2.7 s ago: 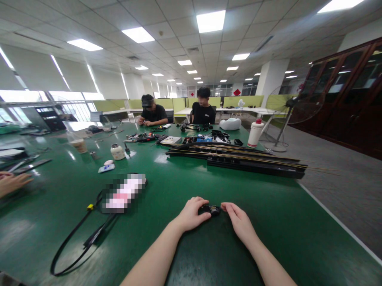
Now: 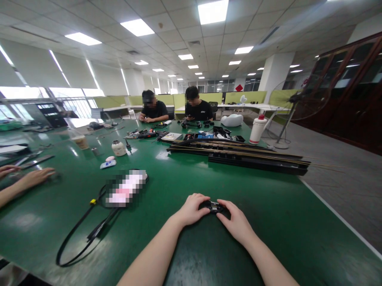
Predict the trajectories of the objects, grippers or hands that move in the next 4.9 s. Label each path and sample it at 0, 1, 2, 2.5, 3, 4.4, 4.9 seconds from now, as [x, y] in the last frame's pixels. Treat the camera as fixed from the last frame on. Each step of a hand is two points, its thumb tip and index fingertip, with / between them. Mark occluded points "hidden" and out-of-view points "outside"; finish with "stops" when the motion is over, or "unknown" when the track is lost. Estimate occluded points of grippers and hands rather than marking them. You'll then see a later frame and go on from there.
small circuit board: [214, 205] [214, 206] [226, 198] [236, 194] [240, 193] hidden [215, 206]
right hand: [220, 213]/[216, 201] [215, 210]/[213, 205] [225, 202]/[226, 197] [234, 196]/[238, 194] [239, 195]/[242, 191] [215, 213]/[211, 208] [218, 215]/[216, 200]

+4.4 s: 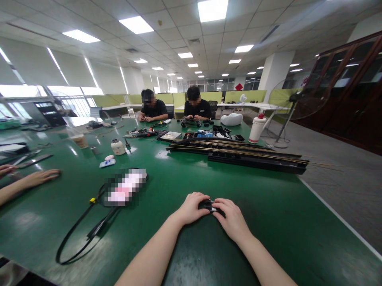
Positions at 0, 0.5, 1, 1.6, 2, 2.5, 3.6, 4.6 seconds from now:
small circuit board: hidden [214, 205] [214, 204] [214, 203] [214, 204] [214, 204] [222, 199] [235, 191]
right hand: [214, 212]/[210, 207] [217, 213]/[215, 199] [219, 213]/[215, 198] [219, 212]/[216, 199] [217, 209]/[214, 202] [217, 211]/[213, 204] [222, 203]/[222, 198] [236, 194]/[237, 189]

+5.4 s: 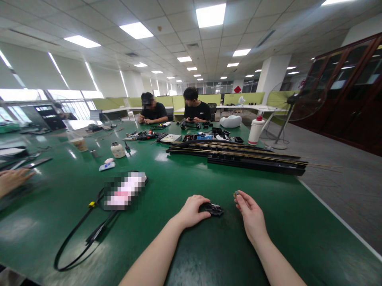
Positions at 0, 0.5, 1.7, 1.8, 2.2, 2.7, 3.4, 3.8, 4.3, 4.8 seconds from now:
small circuit board: [236, 194] [233, 194] [214, 208] [215, 207] [214, 207] [214, 206] [214, 206] [214, 206] [214, 206] [220, 203]
right hand: [237, 195]/[237, 192] [234, 196]/[235, 192] [217, 217]/[213, 206] [218, 218]/[213, 203] [219, 217]/[215, 201] [227, 214]/[219, 199] [227, 206]/[221, 201] [218, 209]/[215, 202] [216, 214]/[214, 209] [220, 207]/[219, 202]

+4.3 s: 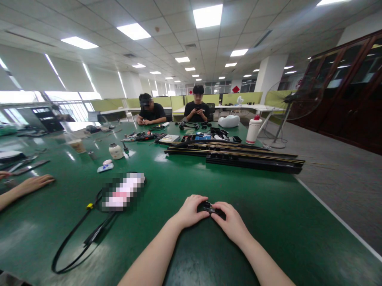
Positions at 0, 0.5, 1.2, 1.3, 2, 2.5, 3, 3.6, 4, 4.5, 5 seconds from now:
small circuit board: [212, 206] [217, 202] [228, 195] [230, 194] [232, 194] [232, 194] [229, 194] [213, 204] stops
right hand: [213, 214]/[211, 208] [217, 206]/[216, 201] [228, 197]/[230, 193] [230, 196]/[232, 192] [233, 195]/[234, 192] [234, 195]/[234, 192] [229, 196]/[230, 192] [214, 208]/[213, 203] [212, 214]/[209, 208] [214, 215]/[210, 203] [218, 215]/[213, 199]

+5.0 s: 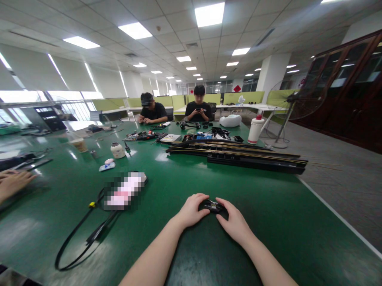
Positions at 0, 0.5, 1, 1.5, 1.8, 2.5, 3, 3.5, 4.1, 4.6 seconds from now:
small circuit board: [214, 204] [213, 204] [213, 204] [214, 206] [214, 206] [221, 201] [230, 196] [235, 193] [236, 194] [230, 194]
right hand: [220, 215]/[215, 199] [220, 214]/[215, 199] [219, 213]/[215, 200] [217, 213]/[213, 206] [217, 213]/[213, 207] [222, 204]/[221, 198] [229, 198]/[232, 193] [235, 196]/[236, 191] [239, 196]/[238, 190] [231, 197]/[231, 193]

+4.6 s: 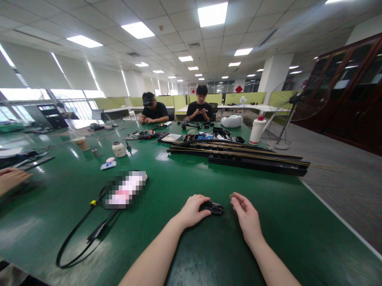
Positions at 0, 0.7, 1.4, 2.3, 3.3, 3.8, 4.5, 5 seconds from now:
small circuit board: [232, 195] [214, 206] [215, 206] [215, 205] [214, 207] [215, 207] [224, 201] [237, 194]
left hand: [210, 213]/[212, 201] [211, 213]/[212, 202] [209, 211]/[211, 200] [208, 204]/[210, 198] [210, 216]/[210, 198] stops
right hand: [232, 198]/[232, 194] [216, 214]/[212, 209] [220, 216]/[216, 200] [221, 214]/[217, 201] [220, 214]/[216, 202] [217, 214]/[214, 207] [224, 205]/[223, 199] [237, 197]/[238, 192]

